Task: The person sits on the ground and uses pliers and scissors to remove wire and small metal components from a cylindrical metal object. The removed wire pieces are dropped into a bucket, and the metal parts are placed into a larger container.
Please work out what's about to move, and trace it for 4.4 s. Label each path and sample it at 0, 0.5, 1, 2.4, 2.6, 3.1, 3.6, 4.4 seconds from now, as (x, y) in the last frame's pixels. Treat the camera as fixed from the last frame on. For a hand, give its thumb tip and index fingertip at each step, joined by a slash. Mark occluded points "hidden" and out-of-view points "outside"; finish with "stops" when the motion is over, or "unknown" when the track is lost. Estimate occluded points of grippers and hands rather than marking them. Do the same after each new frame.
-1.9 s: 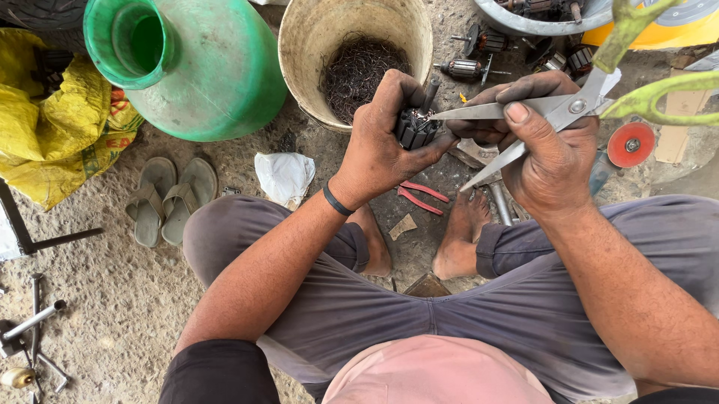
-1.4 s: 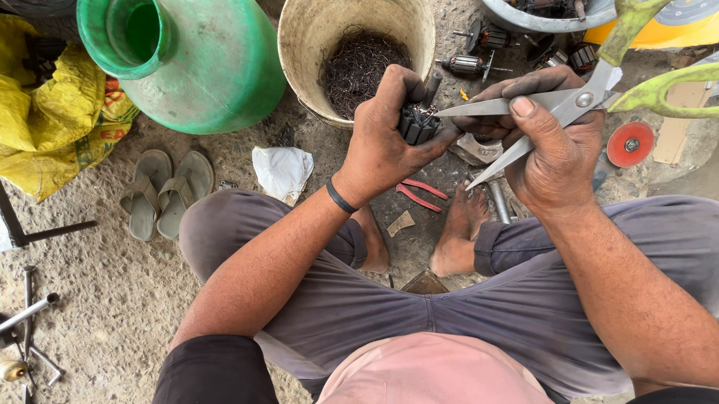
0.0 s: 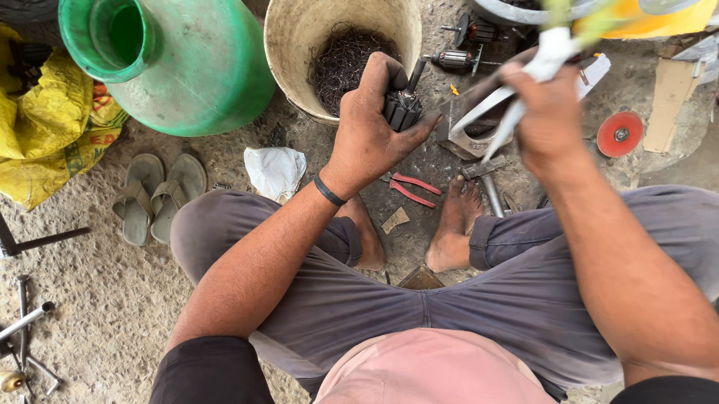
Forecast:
dark cylindrical motor armature: (403, 108) (393, 97) (392, 87) (384, 92) (384, 93) (331, 62) (359, 70) (338, 45)
green-handled scissors: (553, 50) (438, 138) (441, 156) stops
red-handled pliers: (407, 186) (407, 186) (393, 184) (474, 144) (469, 139) (434, 159) (528, 117) (583, 83)
thin copper wire strand: hidden hidden hidden hidden hidden hidden (400, 49) (403, 21)
left hand: (436, 116)/(398, 82) (430, 110)/(411, 72) (376, 71)/(406, 59) (373, 47)/(394, 68) (375, 46)/(394, 71) (300, 16)/(340, 36) (354, 46)/(374, 34) (325, 27)/(335, 21)
right hand: (507, 69)/(509, 65) (444, 153)/(454, 136) (412, 189)/(412, 176) (438, 144)/(451, 119) (438, 143)/(452, 119) (427, 163)/(434, 136) (478, 129)/(501, 119) (519, 113)/(548, 123)

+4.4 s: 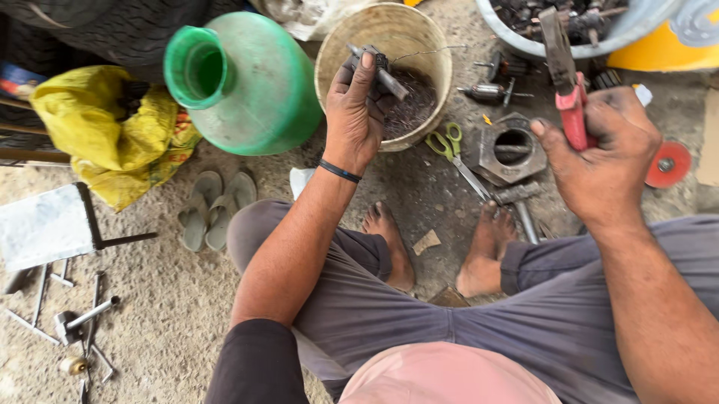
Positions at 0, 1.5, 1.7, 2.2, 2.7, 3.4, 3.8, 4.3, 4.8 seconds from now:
dark cylindrical motor armature: (375, 72) (423, 125) (399, 89) (401, 109) (380, 83) (366, 78) (425, 118) (414, 95) (390, 97)
red-handled pliers: (567, 90) outside outside outside outside (447, 206) (433, 198) stops
thin copper wire strand: (433, 50) hidden (634, 11) (549, 69) (429, 65) hidden hidden hidden hidden
left hand: (365, 57)/(374, 52) (429, 143)/(424, 105) (425, 92)/(391, 73) (395, 128)/(407, 71) (398, 85)/(395, 70) (349, 52)/(369, 63) (414, 96)/(441, 98) (423, 91)/(419, 72) (374, 79)/(408, 69)
right hand: (540, 130)/(569, 139) (715, 61)/outside outside outside outside (455, 197)/(462, 187) (464, 127)/(473, 99) (479, 123)/(479, 121) (549, 94)/(555, 96)

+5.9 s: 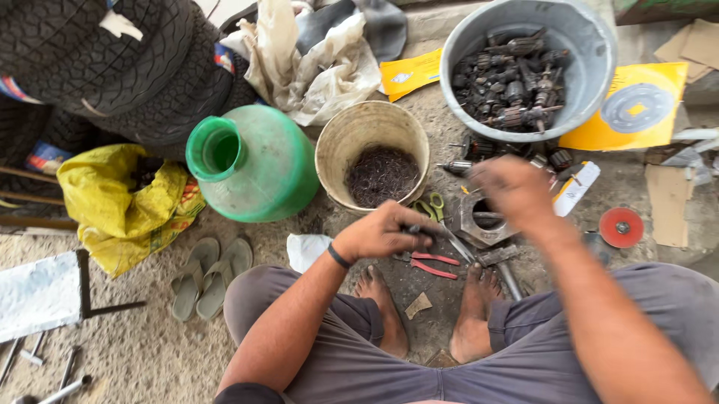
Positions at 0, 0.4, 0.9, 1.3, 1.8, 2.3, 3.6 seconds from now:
dark cylindrical motor armature: (413, 230) (415, 222) (419, 219) (416, 197) (380, 172) (375, 161) (384, 151)
left hand: (422, 246)/(441, 231) (425, 239)/(440, 224) (428, 232)/(442, 224) (427, 199)/(428, 196) (392, 155)/(395, 157) (374, 166)/(381, 150) (390, 172)/(388, 128)
right hand: (475, 183)/(464, 170) (462, 191)/(464, 182) (455, 195)/(461, 188) (441, 195)/(444, 198) (479, 160)/(484, 167) (438, 226)/(447, 217) (453, 239)/(460, 232)

